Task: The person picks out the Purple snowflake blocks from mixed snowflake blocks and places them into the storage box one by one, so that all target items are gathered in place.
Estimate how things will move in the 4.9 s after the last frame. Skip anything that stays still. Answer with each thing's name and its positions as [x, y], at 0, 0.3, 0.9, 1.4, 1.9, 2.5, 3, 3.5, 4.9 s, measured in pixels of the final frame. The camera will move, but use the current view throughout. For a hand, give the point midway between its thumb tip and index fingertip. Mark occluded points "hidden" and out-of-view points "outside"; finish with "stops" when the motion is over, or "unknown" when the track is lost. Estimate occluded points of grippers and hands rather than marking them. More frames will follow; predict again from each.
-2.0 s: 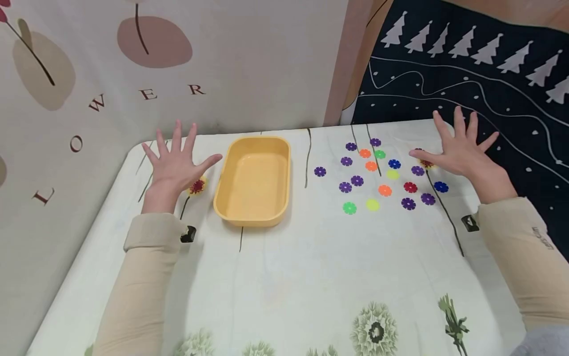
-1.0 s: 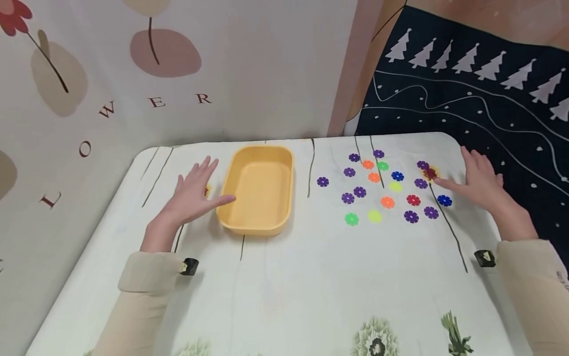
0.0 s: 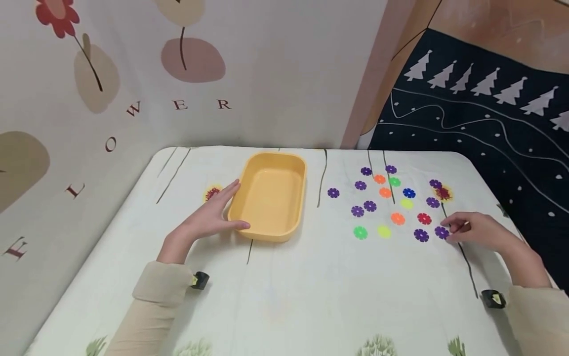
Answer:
purple snowflake block: [442, 232] [442, 233] [437, 227] [406, 202] [360, 190] [305, 192] [269, 201] [249, 213] [247, 225]
right hand: [437, 233] [438, 236] [434, 224] [402, 200] [357, 188] [301, 188] [266, 198] [244, 210] [242, 221]

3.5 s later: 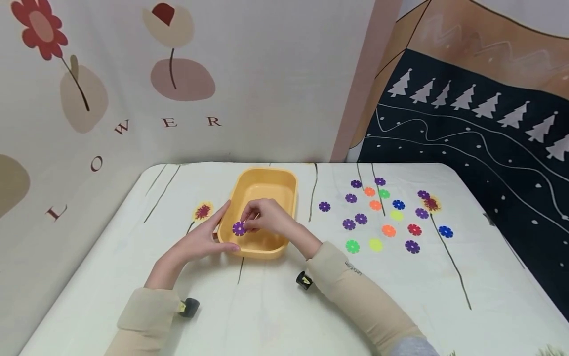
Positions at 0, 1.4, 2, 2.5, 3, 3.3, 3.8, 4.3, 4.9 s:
purple snowflake block: [239, 228] [238, 240] stops
right hand: [235, 225] [232, 236] [231, 224] [236, 220] [264, 212] [295, 206] [356, 208] [393, 218] [407, 236]

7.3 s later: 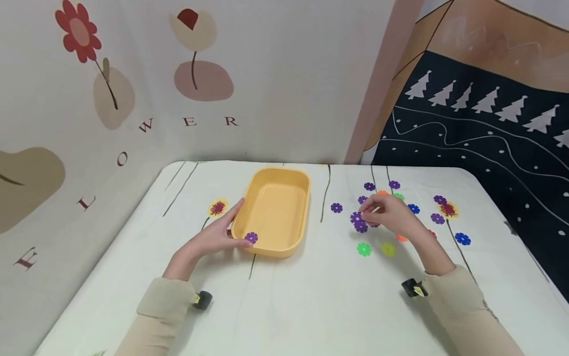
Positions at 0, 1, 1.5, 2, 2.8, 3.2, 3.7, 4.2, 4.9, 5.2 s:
purple snowflake block: [357, 219] [291, 209] [261, 216] [254, 222] [257, 226] stops
right hand: [355, 215] [287, 205] [258, 213] [250, 219] [251, 221] [250, 215] [261, 199] [298, 183] [329, 187] [332, 193]

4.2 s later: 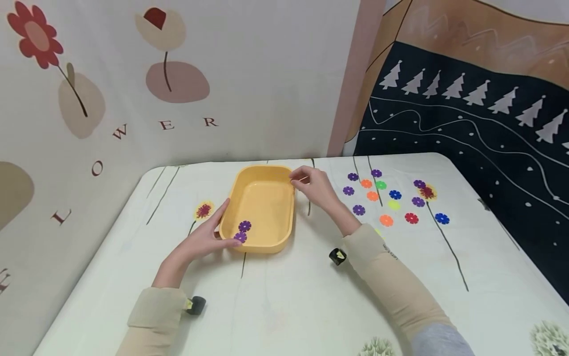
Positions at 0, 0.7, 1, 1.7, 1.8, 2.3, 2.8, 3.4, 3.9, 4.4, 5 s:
purple snowflake block: [323, 200] [323, 200] [323, 200] [322, 199] [323, 200] [323, 200] [319, 199] [303, 184] [270, 193] [249, 205] [248, 211]
right hand: [283, 179] [314, 181] [317, 186] [317, 197] [317, 198] [318, 200] [316, 196] [300, 180] [267, 189] [245, 202] [244, 209]

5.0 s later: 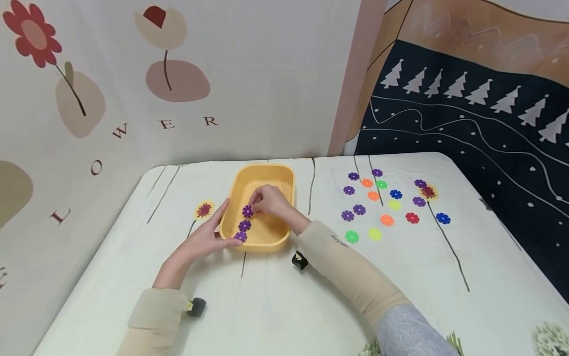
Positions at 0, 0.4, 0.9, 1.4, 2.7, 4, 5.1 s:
purple snowflake block: [348, 215] [348, 215] [348, 215] [348, 215] [348, 215] [348, 216] [329, 201]
right hand: [244, 209] [243, 211] [242, 202] [254, 190] [335, 198] [342, 214] [325, 196]

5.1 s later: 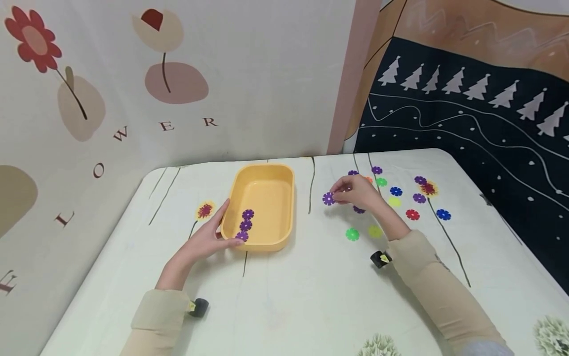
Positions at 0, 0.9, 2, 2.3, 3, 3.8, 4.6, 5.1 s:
purple snowflake block: [329, 199] [292, 188] [248, 199] [249, 202] stops
right hand: [325, 194] [288, 185] [245, 198] [246, 200] [246, 200] [243, 191] [271, 175] [303, 171]

